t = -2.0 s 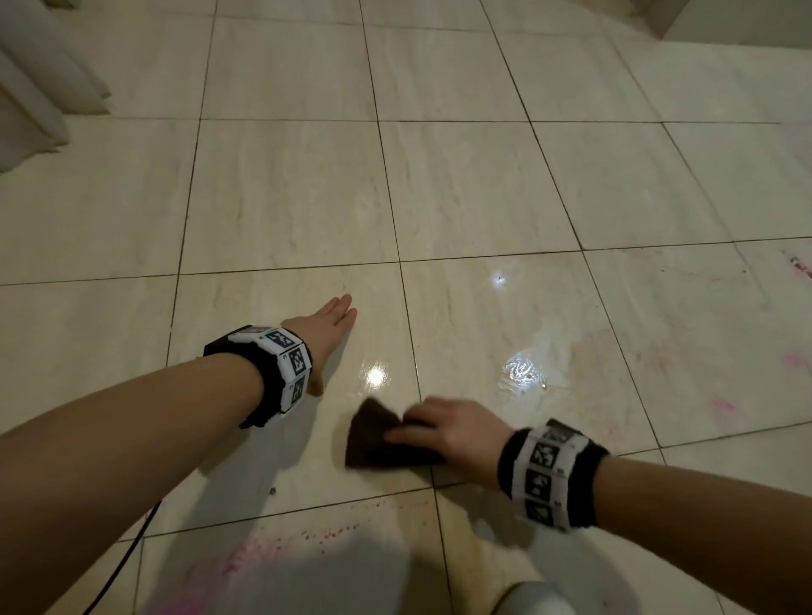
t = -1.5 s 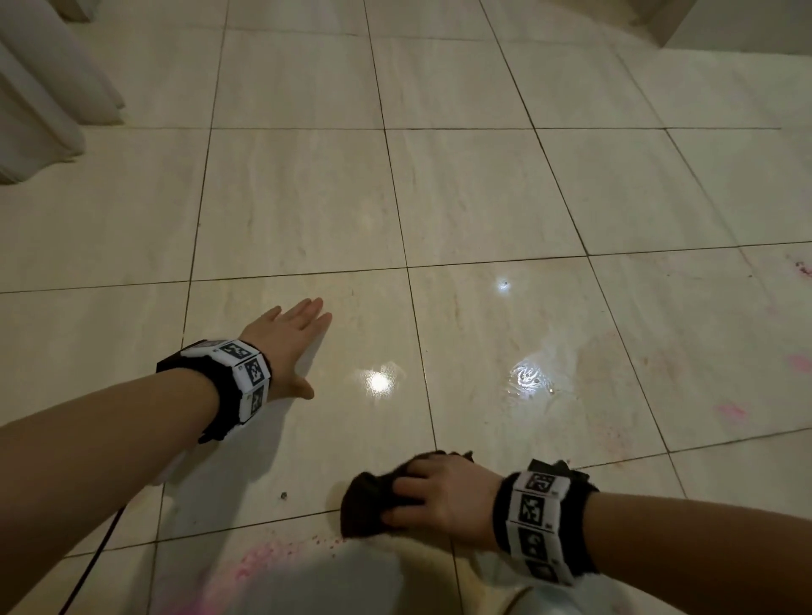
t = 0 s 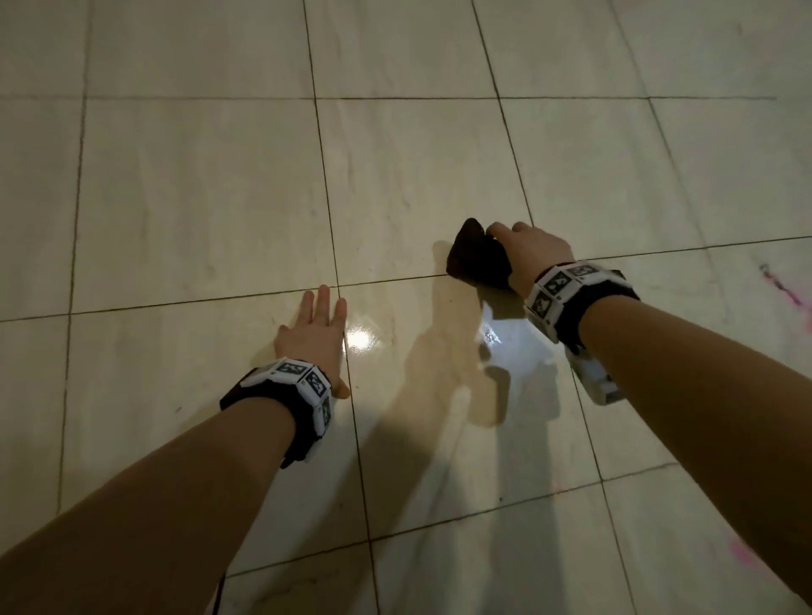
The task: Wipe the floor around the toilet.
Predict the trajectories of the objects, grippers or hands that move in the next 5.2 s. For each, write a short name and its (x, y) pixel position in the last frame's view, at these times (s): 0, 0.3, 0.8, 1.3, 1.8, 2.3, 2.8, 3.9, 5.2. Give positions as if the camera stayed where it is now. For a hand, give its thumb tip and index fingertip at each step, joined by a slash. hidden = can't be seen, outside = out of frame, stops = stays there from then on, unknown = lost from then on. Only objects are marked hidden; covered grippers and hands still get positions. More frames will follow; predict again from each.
dark brown cleaning cloth: (483, 259) (510, 236) (501, 251) (462, 337) (550, 302) (496, 470) (532, 392) (517, 494) (472, 508)
left hand: (347, 392)/(337, 294) (345, 392)/(343, 289) (389, 403)/(374, 307) (382, 402)/(377, 304) (372, 440)/(351, 334) (364, 420)/(351, 328) (506, 421)/(515, 378) (462, 555)/(502, 518) (391, 422)/(409, 378)
right hand: (508, 272)/(494, 233) (536, 266)/(524, 221) (502, 274)/(499, 228) (486, 374)/(460, 341) (564, 323)/(544, 275) (553, 525)/(503, 477) (577, 340)/(547, 306) (562, 346)/(538, 323) (497, 519)/(463, 488)

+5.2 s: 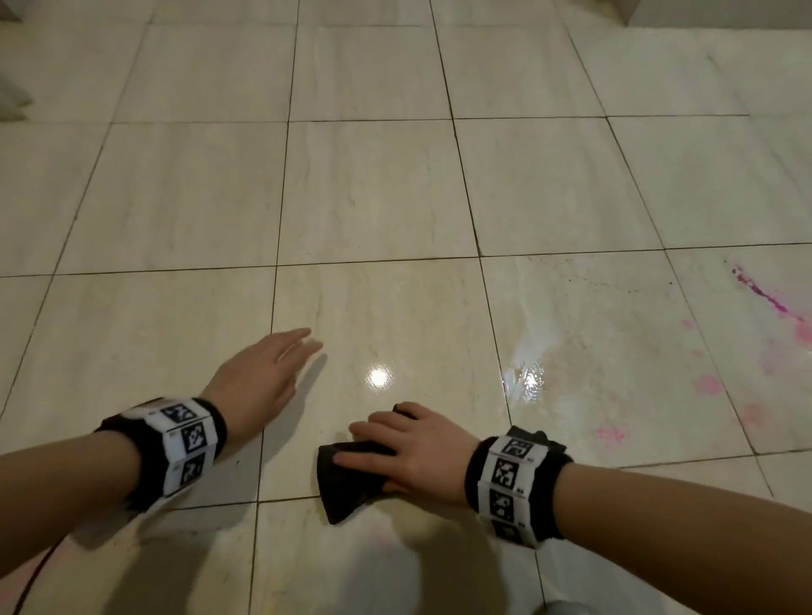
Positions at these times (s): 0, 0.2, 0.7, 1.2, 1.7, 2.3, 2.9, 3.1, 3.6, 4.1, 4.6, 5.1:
dark brown cleaning cloth: (358, 474) (356, 473) (435, 409) (571, 248) (554, 217) (520, 260) (507, 270) (496, 373) (521, 341) (583, 285) (678, 264) (606, 296)
left hand: (293, 382)/(317, 343) (334, 354)/(344, 298) (405, 352)/(429, 269) (463, 345)/(460, 255) (469, 344)/(464, 252) (466, 341)/(464, 248) (464, 343)/(463, 251) (465, 344)/(462, 250) (464, 343)/(462, 250) (496, 345)/(492, 262) stops
right hand: (388, 493)/(348, 450) (397, 513)/(336, 484) (469, 429)/(418, 387) (599, 276)/(574, 233) (582, 232)/(562, 201) (545, 287)/(520, 250) (530, 295)/(503, 260) (517, 392)/(483, 362) (545, 361)/(512, 329) (604, 291)/(573, 261) (689, 276)/(690, 251) (624, 303)/(602, 264)

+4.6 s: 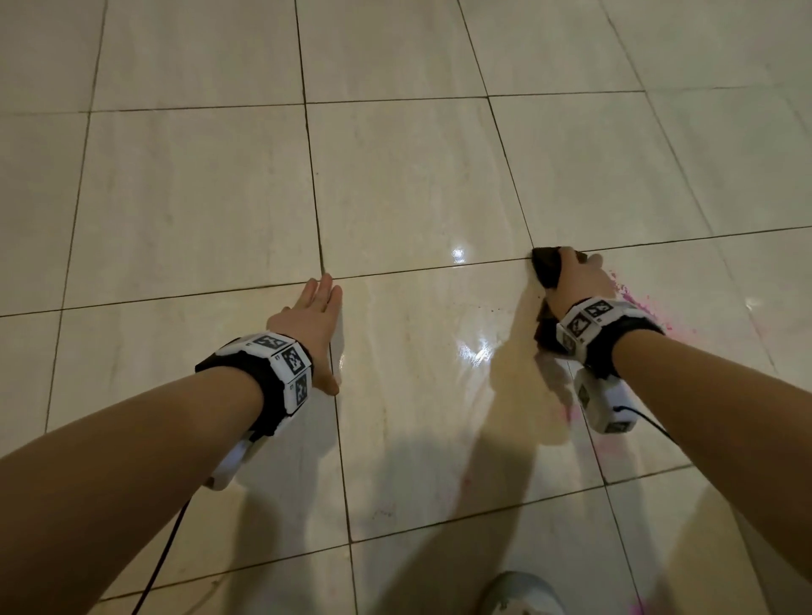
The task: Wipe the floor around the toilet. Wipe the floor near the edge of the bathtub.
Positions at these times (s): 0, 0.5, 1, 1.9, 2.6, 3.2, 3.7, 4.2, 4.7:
dark brown cleaning cloth: (548, 274) (458, 323) (387, 420) (408, 490) (388, 513) (527, 499) (537, 386) (550, 429) (556, 330)
left hand: (337, 390)/(336, 282) (338, 391)/(336, 282) (335, 391)/(335, 281) (339, 385)/(338, 289) (328, 397)/(341, 295) (377, 414)/(398, 318) (395, 404)/(413, 320) (402, 396)/(414, 318) (425, 356)/(430, 297)
right hand: (557, 289)/(561, 259) (475, 332)/(455, 286) (405, 441)/(367, 403) (417, 518)/(406, 485) (388, 515)/(371, 487) (567, 544)/(516, 492) (556, 405)/(525, 359) (573, 471)/(539, 422) (576, 341)/(551, 302)

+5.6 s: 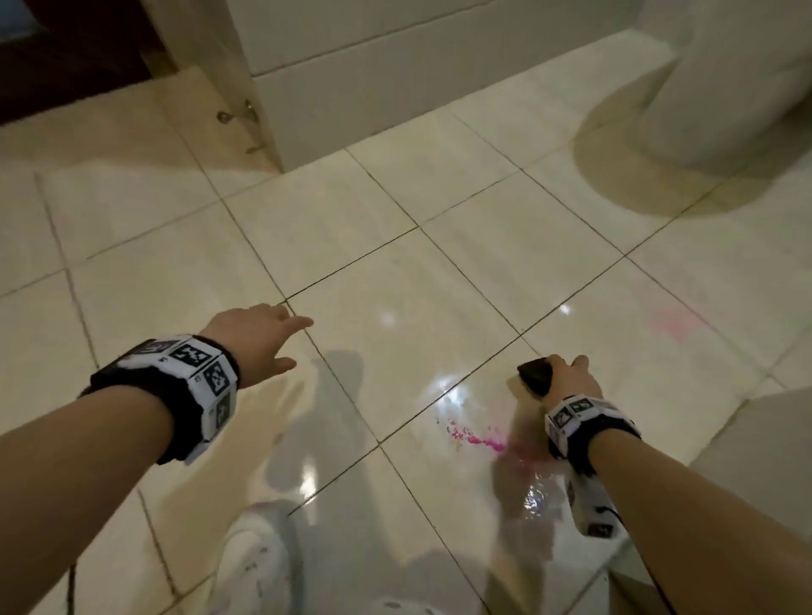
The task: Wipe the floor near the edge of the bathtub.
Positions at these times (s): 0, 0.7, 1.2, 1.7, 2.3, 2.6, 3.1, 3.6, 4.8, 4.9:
dark brown cleaning cloth: (537, 378) (575, 389) (573, 384) (745, 249) (750, 217) (711, 214) (724, 240) (692, 247) (692, 291) (693, 294)
left hand: (305, 354)/(323, 311) (470, 332)/(507, 297) (503, 278)/(527, 279) (610, 214)/(645, 189) (603, 246)/(646, 215) (616, 237)/(649, 216) (615, 244)/(650, 216) (593, 246)/(632, 218) (647, 282)/(675, 275) (638, 280)/(668, 276)
right hand: (541, 395)/(548, 368) (585, 394)/(585, 381) (588, 390)/(585, 386) (743, 250)/(755, 249) (753, 225)/(761, 224) (705, 233)/(717, 216) (718, 261)/(729, 238) (689, 264)/(697, 239) (693, 346)/(731, 327) (697, 349)/(731, 328)

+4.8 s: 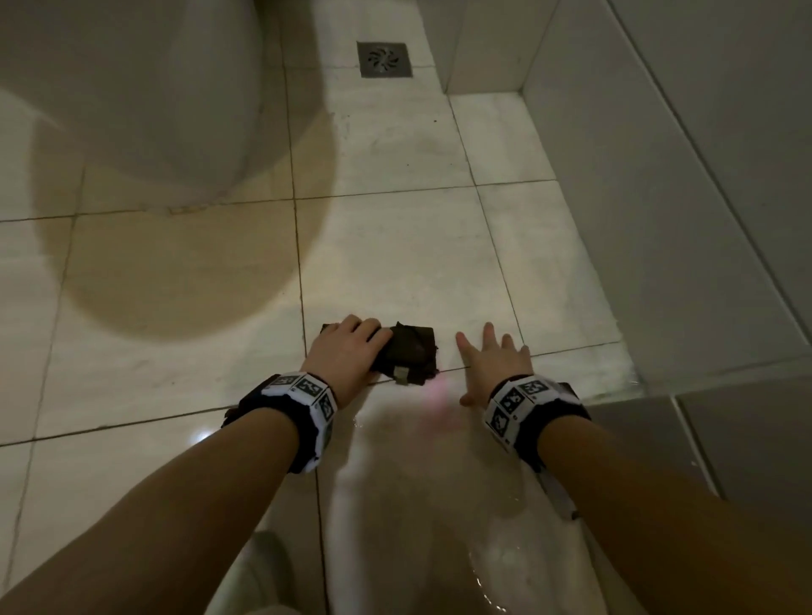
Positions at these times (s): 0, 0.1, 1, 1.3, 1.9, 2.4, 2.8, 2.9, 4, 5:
dark brown cleaning cloth: (402, 351) (406, 351) (450, 198) (473, 290) (423, 288) (553, 178) (497, 197) (462, 214) (567, 258) (547, 295)
left hand: (360, 394)/(372, 350) (351, 400)/(368, 357) (432, 211)/(448, 190) (453, 308)/(479, 283) (393, 276)/(408, 212) stops
right hand: (462, 401)/(460, 332) (468, 401)/(461, 332) (483, 333)/(475, 321) (516, 288)/(509, 261) (423, 273)/(428, 263) (548, 196)/(578, 169) (497, 224)/(503, 198) (470, 240)/(467, 209) (564, 267)/(592, 251) (531, 315)/(552, 299)

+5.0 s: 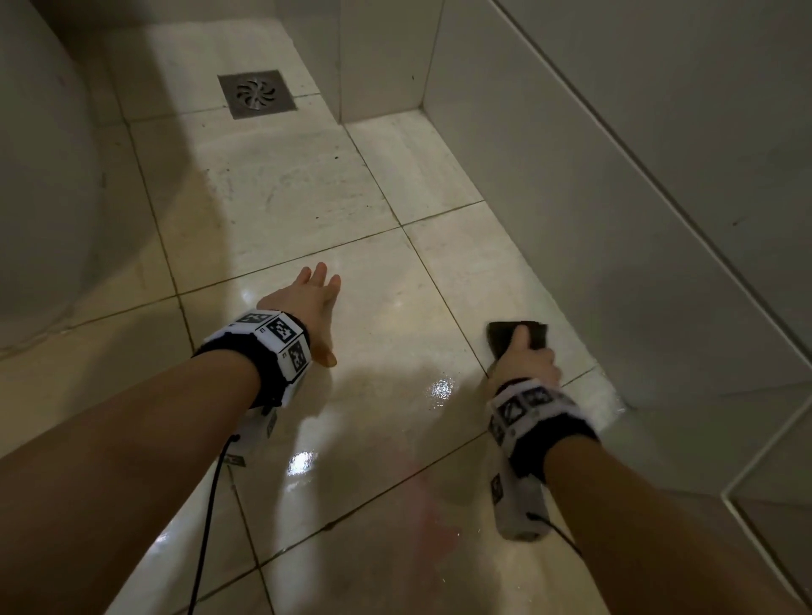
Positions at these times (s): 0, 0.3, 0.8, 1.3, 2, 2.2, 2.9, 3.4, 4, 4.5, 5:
dark brown cleaning cloth: (513, 341) (458, 375) (390, 462) (369, 305) (392, 445) (373, 460) (341, 464) outside (399, 485) (392, 514) (409, 553)
left hand: (329, 364)/(336, 272) (331, 365)/(334, 275) (333, 356)/(324, 290) (241, 371)/(258, 301) (341, 523)/(370, 472) (354, 520)/(351, 424) outside/(237, 549) outside/(269, 605) outside outside/(277, 603) outside
right hand: (503, 370)/(518, 342) (466, 390)/(478, 343) (411, 480)/(378, 425) (391, 339)/(371, 293) (454, 437)/(421, 397) (422, 475)/(375, 427) (385, 473)/(340, 426) outside (431, 496)/(424, 471) (428, 536)/(411, 492) (452, 596)/(416, 529)

